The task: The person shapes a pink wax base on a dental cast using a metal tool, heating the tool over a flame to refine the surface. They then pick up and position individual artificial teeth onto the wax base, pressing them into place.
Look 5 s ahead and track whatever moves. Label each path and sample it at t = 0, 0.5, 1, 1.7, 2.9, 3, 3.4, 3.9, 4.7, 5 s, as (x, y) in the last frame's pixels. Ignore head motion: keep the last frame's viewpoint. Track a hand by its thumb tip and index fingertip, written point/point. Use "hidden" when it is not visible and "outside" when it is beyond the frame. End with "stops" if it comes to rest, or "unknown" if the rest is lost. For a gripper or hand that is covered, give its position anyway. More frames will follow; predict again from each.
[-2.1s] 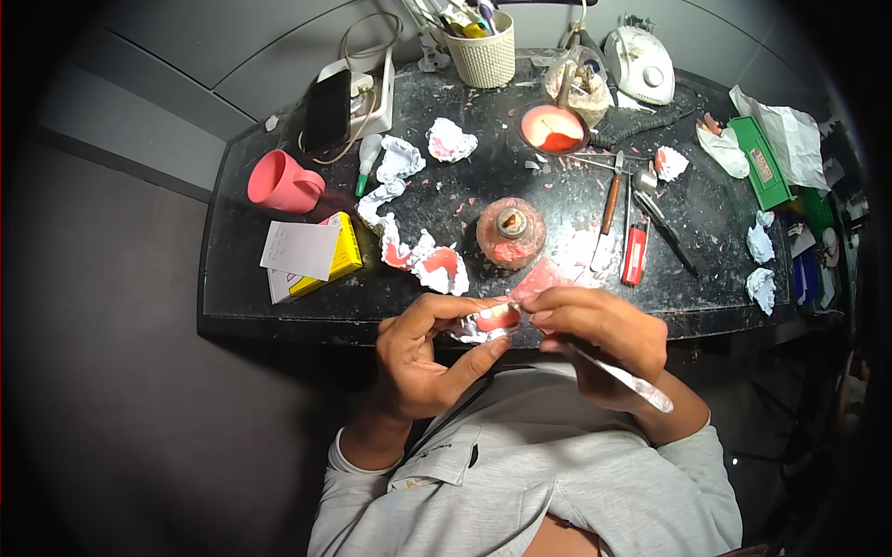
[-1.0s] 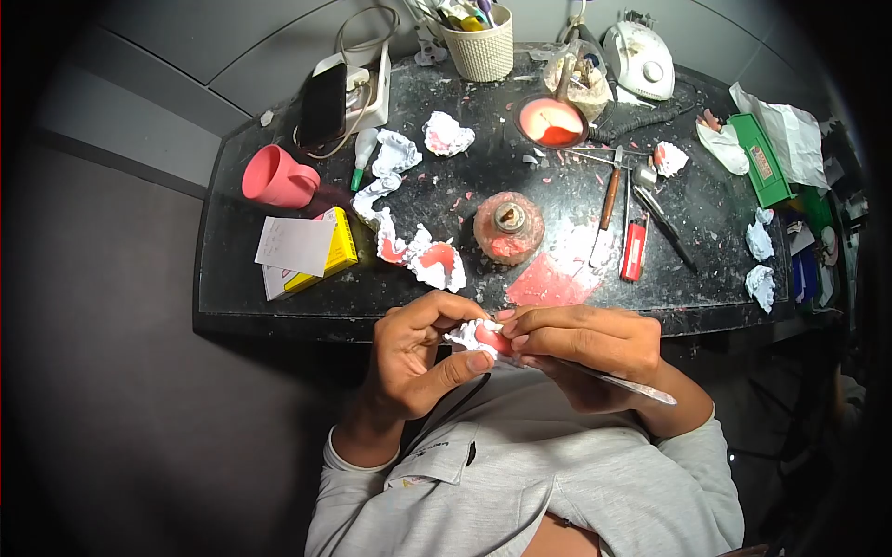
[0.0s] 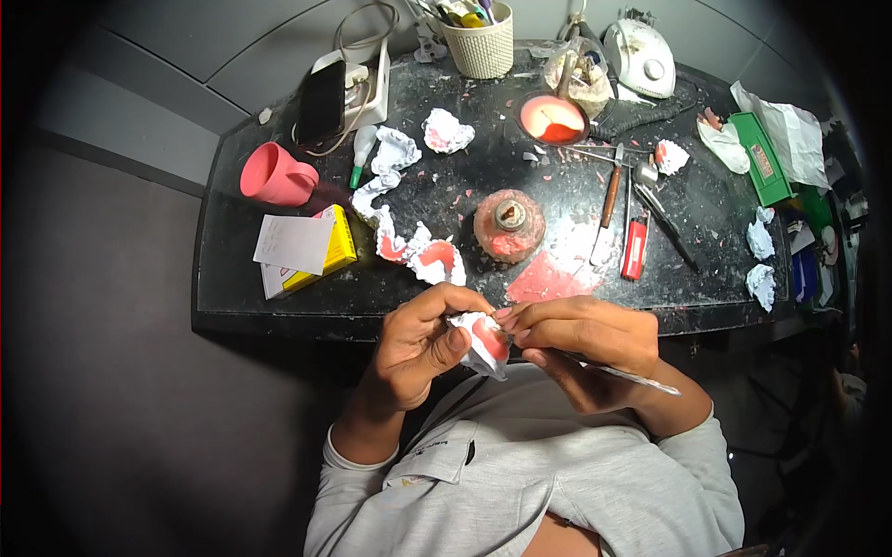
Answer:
metal wax carving tool: (596, 365) (596, 366) (599, 362) (590, 358) (703, 259) (713, 257) (720, 251) (712, 255) (719, 249) (720, 193)
dental cast with pink wax and teeth: (482, 343) (482, 344) (482, 347) (464, 367) (425, 272) (423, 270) (411, 265) (409, 279) (404, 265) (397, 260)
left hand: (467, 328)/(490, 307) (464, 329)/(488, 307) (465, 325)/(489, 309) (450, 326)/(489, 339) (442, 297)/(413, 271) (436, 291)/(409, 268) (421, 284)/(393, 262) (414, 305)/(388, 271) (414, 281)/(386, 258) (406, 280)/(377, 253)
right hand: (527, 346)/(527, 334) (525, 349)/(526, 335) (529, 343)/(530, 332) (518, 358)/(516, 347) (688, 267)/(670, 254) (695, 263)/(677, 251) (701, 248)/(685, 235) (689, 237)/(685, 222) (706, 222)/(696, 197) (694, 164)/(702, 152)

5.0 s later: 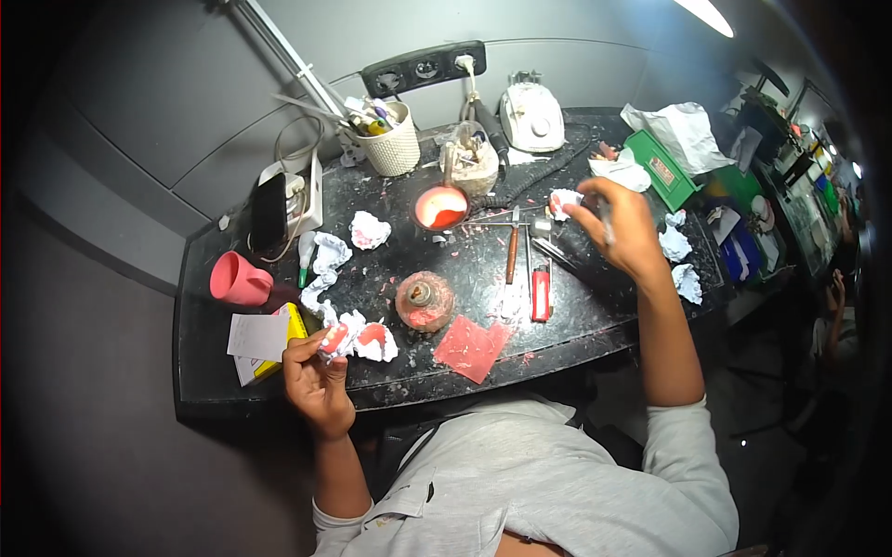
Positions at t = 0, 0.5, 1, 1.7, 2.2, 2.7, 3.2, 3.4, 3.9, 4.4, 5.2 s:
metal wax carving tool: (606, 220) (594, 212) (603, 283) (572, 326) (488, 386) (511, 379) (504, 392) (496, 407) (494, 417) (498, 416) (501, 401)
dental cast with pink wax and teeth: (334, 341) (339, 341) (340, 340) (366, 337) stops
dental cast with pink wax and teeth: (564, 205) (565, 196) (556, 277) (519, 328) (439, 401) (403, 376) (410, 370) (409, 369) (408, 369) (409, 373) (409, 378)
left hand: (342, 355)/(319, 337) (343, 357)/(322, 341) (344, 353)/(323, 340) (388, 351)/(379, 342) (450, 408)/(421, 374) (415, 387)/(393, 362) (425, 377)/(404, 357) (422, 374)/(402, 352) (413, 371)/(399, 354) (416, 378)/(402, 361) (420, 385)/(409, 368)
right hand: (575, 204)/(583, 190) (569, 206)/(575, 192) (562, 289)/(551, 267) (539, 326)/(522, 317) (458, 397)/(432, 368) (478, 372)/(457, 336) (447, 386)/(437, 362) (438, 388)/(425, 372) (436, 387)/(426, 372) (437, 391)/(427, 373) (445, 382)/(431, 373)

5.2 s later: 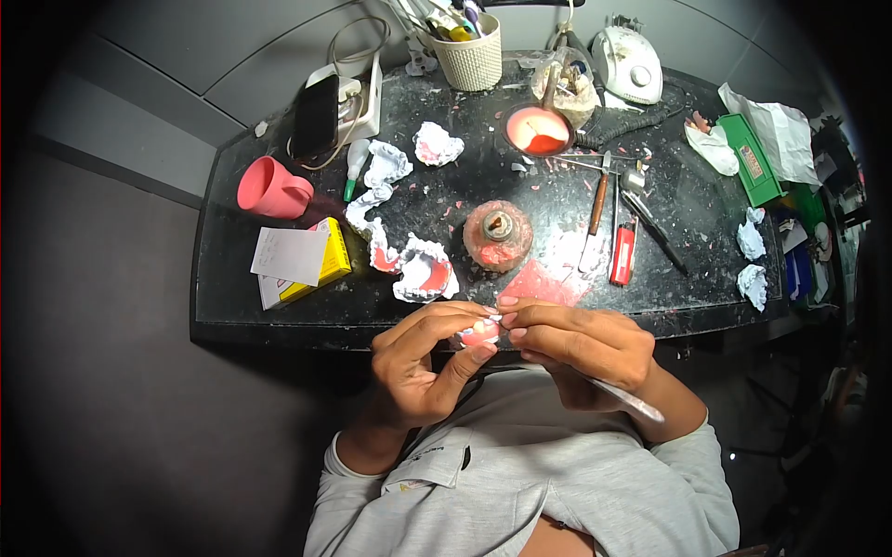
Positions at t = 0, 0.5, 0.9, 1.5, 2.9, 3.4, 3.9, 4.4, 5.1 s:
metal wax carving tool: (592, 380) (587, 368) (587, 362) (599, 364) (594, 371) (594, 359) (588, 375) (603, 349) (578, 395)
right hand: (526, 344)/(518, 333) (519, 341)/(513, 326) (526, 337)/(517, 325) (527, 347)/(526, 330) (528, 344)/(523, 314) (546, 323)/(533, 300) (525, 348)/(528, 333) (541, 328)/(544, 312) (509, 364)/(510, 344)

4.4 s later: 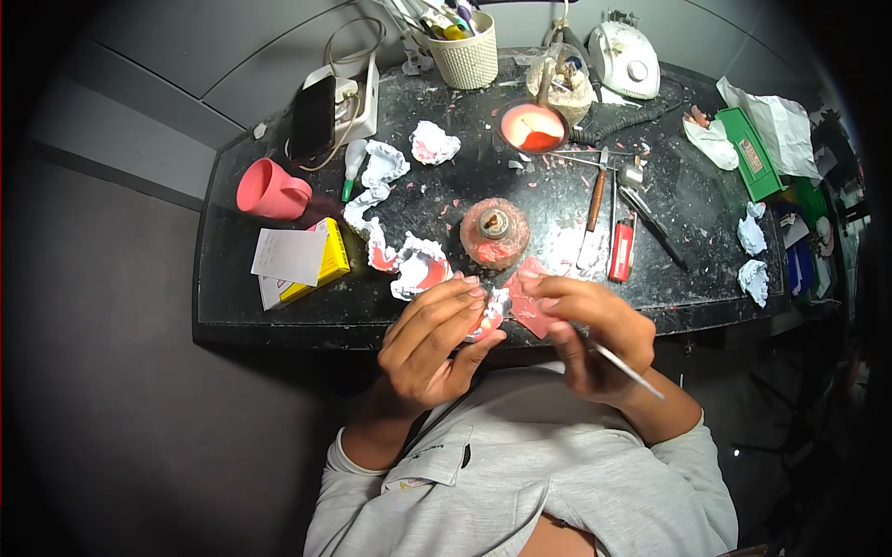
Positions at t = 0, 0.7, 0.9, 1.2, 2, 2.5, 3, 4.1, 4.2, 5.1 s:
metal wax carving tool: (599, 347) (574, 393) (573, 392) (572, 390) (574, 384) (580, 372) (626, 328) (587, 383) stops
dental cast with pink wax and teeth: (488, 316) (483, 320) (482, 321) (482, 318) (482, 320) (477, 333) (483, 328) (489, 322) (488, 323) (480, 328)
right hand: (536, 326)/(539, 310) (504, 362)/(504, 342) (503, 361)/(500, 340) (503, 355)/(503, 337) (507, 350)/(511, 335) (513, 349)/(515, 336) (563, 313)/(560, 295) (518, 350)/(520, 335) stops

